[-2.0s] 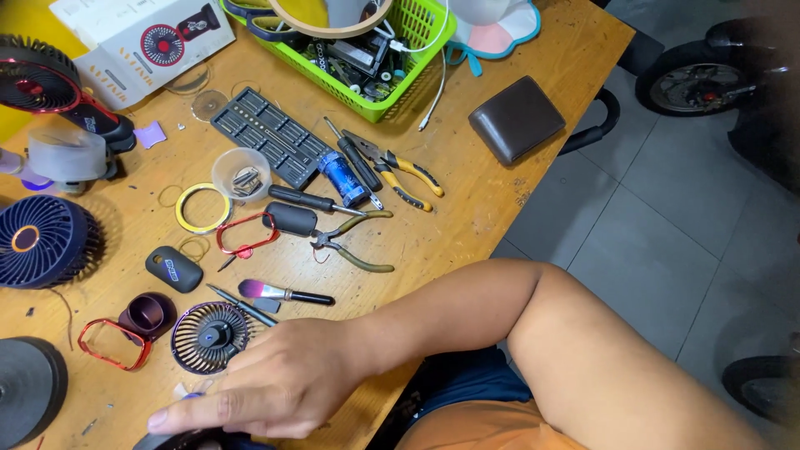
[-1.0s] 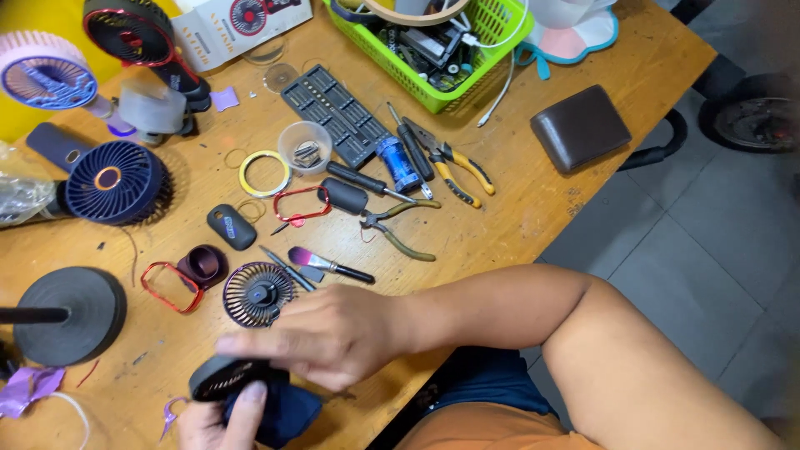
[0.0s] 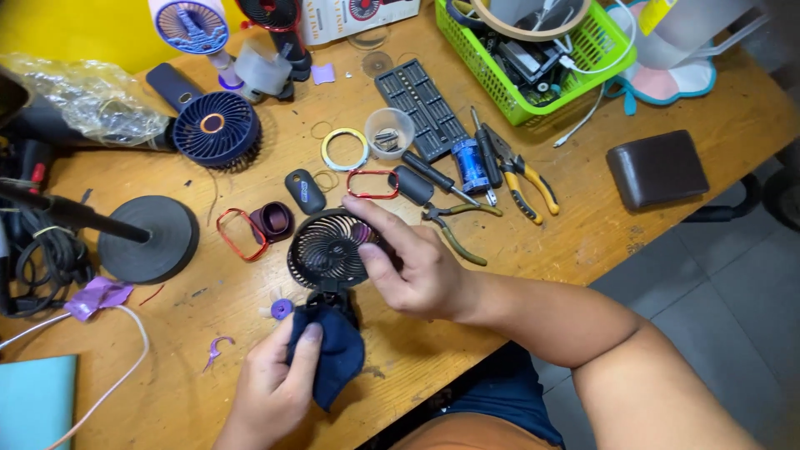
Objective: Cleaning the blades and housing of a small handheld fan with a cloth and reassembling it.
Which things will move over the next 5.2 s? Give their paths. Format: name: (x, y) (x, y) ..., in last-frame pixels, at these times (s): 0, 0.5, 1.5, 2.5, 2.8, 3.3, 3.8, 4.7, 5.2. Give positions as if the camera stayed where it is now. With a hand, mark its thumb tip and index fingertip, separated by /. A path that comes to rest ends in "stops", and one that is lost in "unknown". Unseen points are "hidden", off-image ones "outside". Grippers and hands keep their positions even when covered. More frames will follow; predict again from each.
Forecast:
black fan housing half with spiral grille: (331, 260) (334, 257) (325, 277) (324, 272) (326, 278) (343, 268) (354, 247) (337, 258) (335, 263)
navy blue cloth: (331, 354) (331, 334) (330, 346) (326, 340) (332, 342) (346, 330) (348, 335) (327, 325) (320, 334)
left hand: (315, 331)/(330, 332) (308, 328)/(302, 353) (310, 329)/(309, 348) (304, 330)/(309, 338) (311, 325)/(316, 319) (334, 333)/(341, 319) (330, 327)/(340, 324) (305, 310)/(298, 283) (295, 312)/(269, 289)
right hand: (364, 255)/(350, 207) (365, 254)/(353, 204) (351, 278)/(336, 227) (351, 275)/(334, 225) (351, 274)/(334, 221) (363, 273)/(354, 219) (369, 259)/(372, 200) (358, 264)/(356, 200) (356, 270)/(352, 205)

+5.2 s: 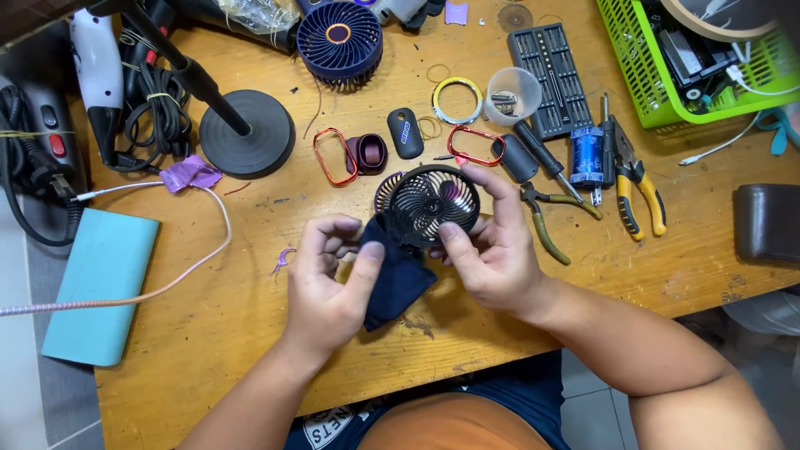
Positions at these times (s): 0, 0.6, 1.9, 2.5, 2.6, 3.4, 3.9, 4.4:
black fan housing half with spiral grille: (431, 212) (431, 226) (432, 238) (442, 222) (440, 226) (433, 225) (425, 242) (421, 249)
navy blue cloth: (395, 278) (406, 299) (398, 293) (398, 295) (392, 294) (388, 278) (395, 302) (394, 307)
left hand: (378, 248)/(358, 219) (413, 279)/(419, 285) (403, 294)/(410, 293) (402, 286)/(411, 299) (402, 280)/(407, 298) (395, 276)/(402, 255) (402, 298)/(411, 296) (414, 300)/(411, 313)
right hand: (450, 226)/(468, 159) (450, 243)/(473, 183) (452, 253)/(456, 190) (465, 237)/(469, 174) (461, 242)/(468, 180) (454, 242)/(462, 184) (444, 259)/(448, 202) (439, 267)/(442, 214)

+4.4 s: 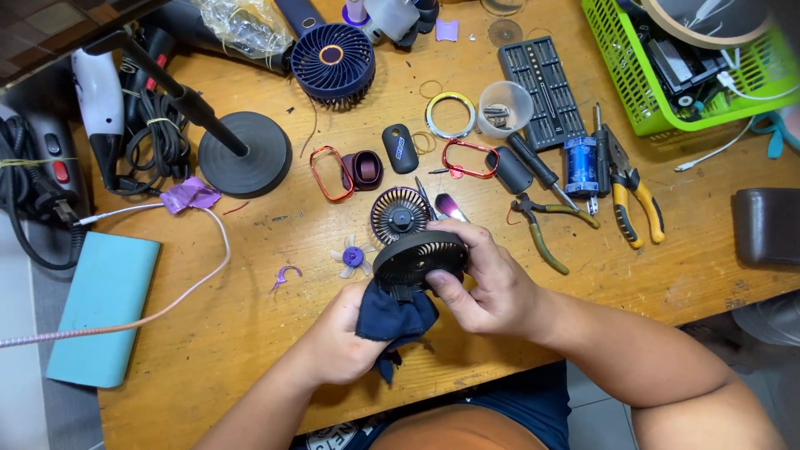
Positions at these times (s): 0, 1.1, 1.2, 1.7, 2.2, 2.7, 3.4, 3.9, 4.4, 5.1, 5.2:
black fan housing half with spiral grille: (418, 262) (428, 244) (440, 233) (433, 234) (421, 247) (449, 227) (419, 256) (410, 260) (397, 265) (347, 236) (339, 227)
navy blue cloth: (392, 321) (393, 300) (394, 296) (399, 305) (398, 308) (400, 302) (400, 319) (390, 309) (386, 310) (389, 270) (380, 269)
left hand: (412, 313)/(410, 327) (399, 289)/(398, 309) (402, 287)/(398, 310) (406, 304)/(410, 310) (397, 301)/(406, 313) (404, 299)/(423, 296) (420, 318)/(429, 312) (408, 292)/(405, 319) (399, 288)/(395, 324) (369, 268)/(373, 237) (364, 259)/(364, 226)
right hand: (436, 279)/(438, 227) (445, 245)/(450, 248) (462, 229)/(461, 232) (444, 251)/(436, 226) (442, 256)/(440, 230) (470, 228)/(470, 203) (441, 267)/(444, 229) (434, 281)/(435, 213) (427, 295)/(429, 225) (417, 278)/(415, 240) (420, 270)/(433, 238)

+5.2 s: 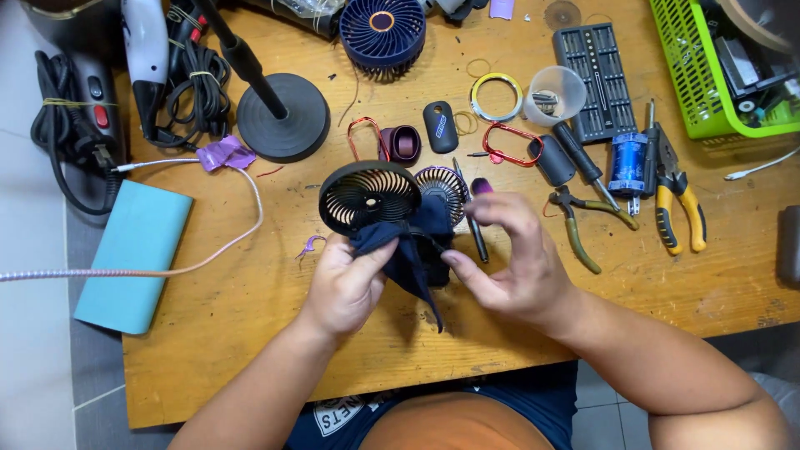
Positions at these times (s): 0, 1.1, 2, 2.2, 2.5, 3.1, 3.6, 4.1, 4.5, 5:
black fan housing half with spiral grille: (372, 204) (404, 210) (444, 198) (445, 200) (422, 238) (426, 240) (419, 240) (415, 237) (432, 239) (405, 216)
navy blue cloth: (410, 250) (387, 242) (386, 203) (384, 206) (383, 267) (380, 257) (381, 261) (374, 254) (396, 282) (401, 263)
left hand: (395, 239)/(398, 205) (380, 215)/(377, 198) (352, 239)/(389, 193) (371, 225)/(354, 163) (396, 228)/(403, 212) (402, 227)/(401, 218) (406, 229)/(403, 219) (384, 218)/(394, 208) (397, 216)/(408, 238) (406, 232)/(409, 220)
right hand: (453, 255)/(472, 223) (480, 226)/(452, 210) (504, 224)/(482, 198) (503, 226)/(479, 203) (495, 240)/(459, 229) (492, 240)/(458, 228) (487, 238)/(452, 230) (488, 238)/(453, 229) (505, 231)/(472, 223) (486, 233)/(453, 220)

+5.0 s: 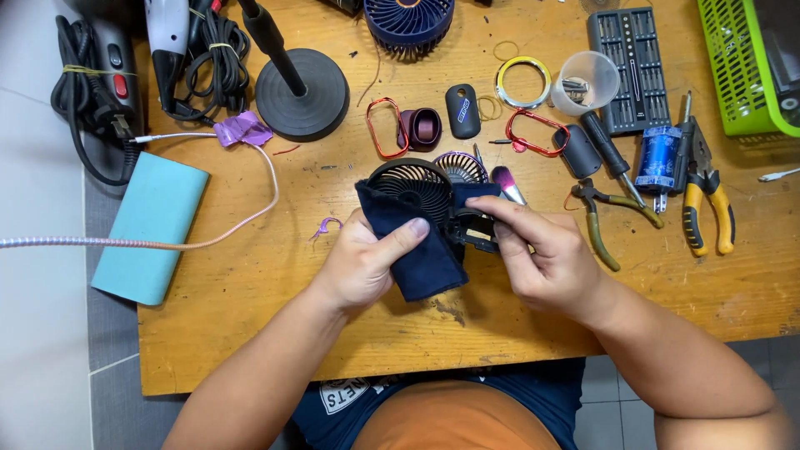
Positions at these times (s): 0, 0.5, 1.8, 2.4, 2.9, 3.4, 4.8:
black fan housing half with spiral grille: (425, 202) (444, 194) (479, 159) (461, 176) (395, 214) (376, 237) (404, 240)
navy blue cloth: (419, 250) (405, 227) (393, 234) (418, 253) (412, 297) (423, 288) (451, 256)
left hand: (425, 219)/(429, 207) (400, 193)/(399, 202) (359, 185)/(414, 167) (384, 201)/(447, 191) (376, 232)/(440, 185) (411, 245)/(431, 221) (428, 250)/(453, 202)
right hand: (508, 224)/(475, 209) (527, 215)/(491, 201) (550, 203)/(566, 187) (497, 256)/(484, 219) (433, 314)/(423, 238) (431, 315)/(433, 263) (457, 270)/(450, 228)

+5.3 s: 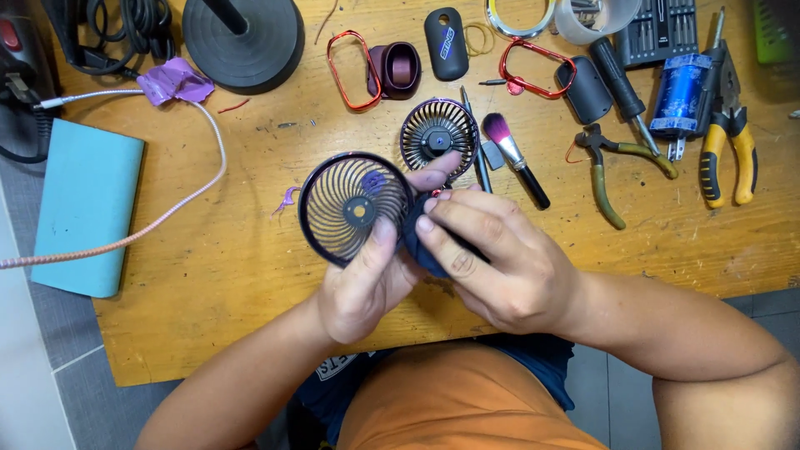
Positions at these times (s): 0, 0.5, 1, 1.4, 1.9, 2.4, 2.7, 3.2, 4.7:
black fan housing half with spiral grille: (370, 212) (250, 153) (293, 144) (305, 138) (327, 151) (307, 168) stops
navy blue cloth: (430, 240) (543, 138) (546, 288) (471, 258) (450, 290) (449, 247) (409, 249) (451, 303) (453, 248)
left hand: (382, 225)/(431, 180) (255, 154)/(313, 130) (328, 148)/(310, 187) (334, 154)/(290, 129) (330, 149)/(282, 111) (411, 237)/(417, 223) (407, 226)/(410, 191) (421, 299)/(438, 260) (442, 271)/(445, 239)
right hand: (453, 260)/(429, 224) (615, 148)/(559, 112) (491, 260)/(526, 260) (509, 275)/(489, 238) (536, 247)/(532, 283) (517, 183)/(463, 205) (441, 326)/(471, 250) (506, 310)/(523, 302) (477, 268)/(476, 230)

